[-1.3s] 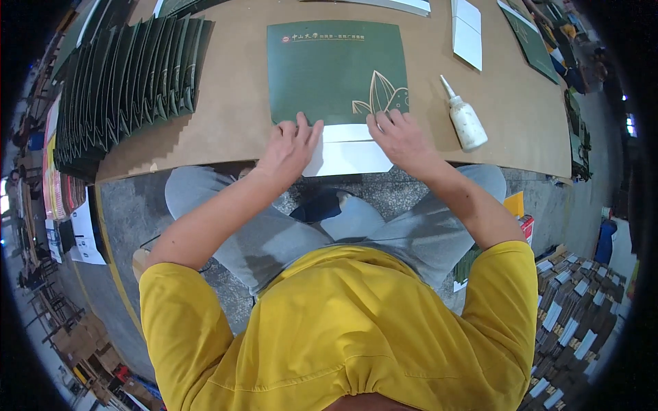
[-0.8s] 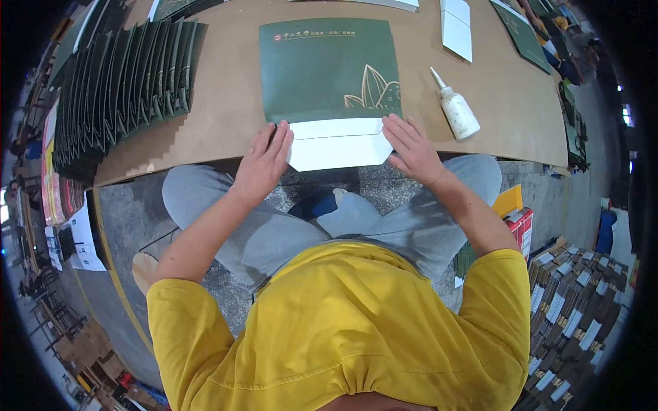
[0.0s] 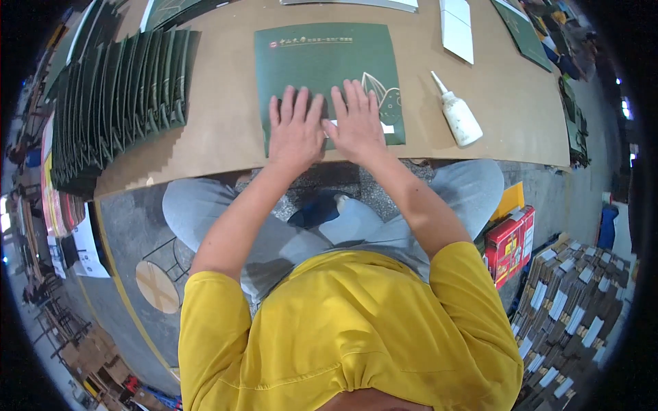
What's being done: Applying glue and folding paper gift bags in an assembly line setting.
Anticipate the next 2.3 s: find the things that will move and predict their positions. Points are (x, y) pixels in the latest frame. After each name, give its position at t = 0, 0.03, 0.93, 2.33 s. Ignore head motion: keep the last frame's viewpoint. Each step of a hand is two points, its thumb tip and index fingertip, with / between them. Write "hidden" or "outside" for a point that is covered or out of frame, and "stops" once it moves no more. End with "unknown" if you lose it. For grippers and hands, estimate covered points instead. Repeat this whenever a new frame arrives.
white glue bottle: (461, 117) (461, 117) (473, 109) (459, 105)
left hand: (313, 125)/(312, 99) (317, 124)/(314, 96) (288, 115)/(284, 111) (288, 115)/(286, 114)
right hand: (333, 120)/(338, 91) (328, 121)/(335, 90) (493, 124)/(480, 107) (463, 110)/(491, 94)

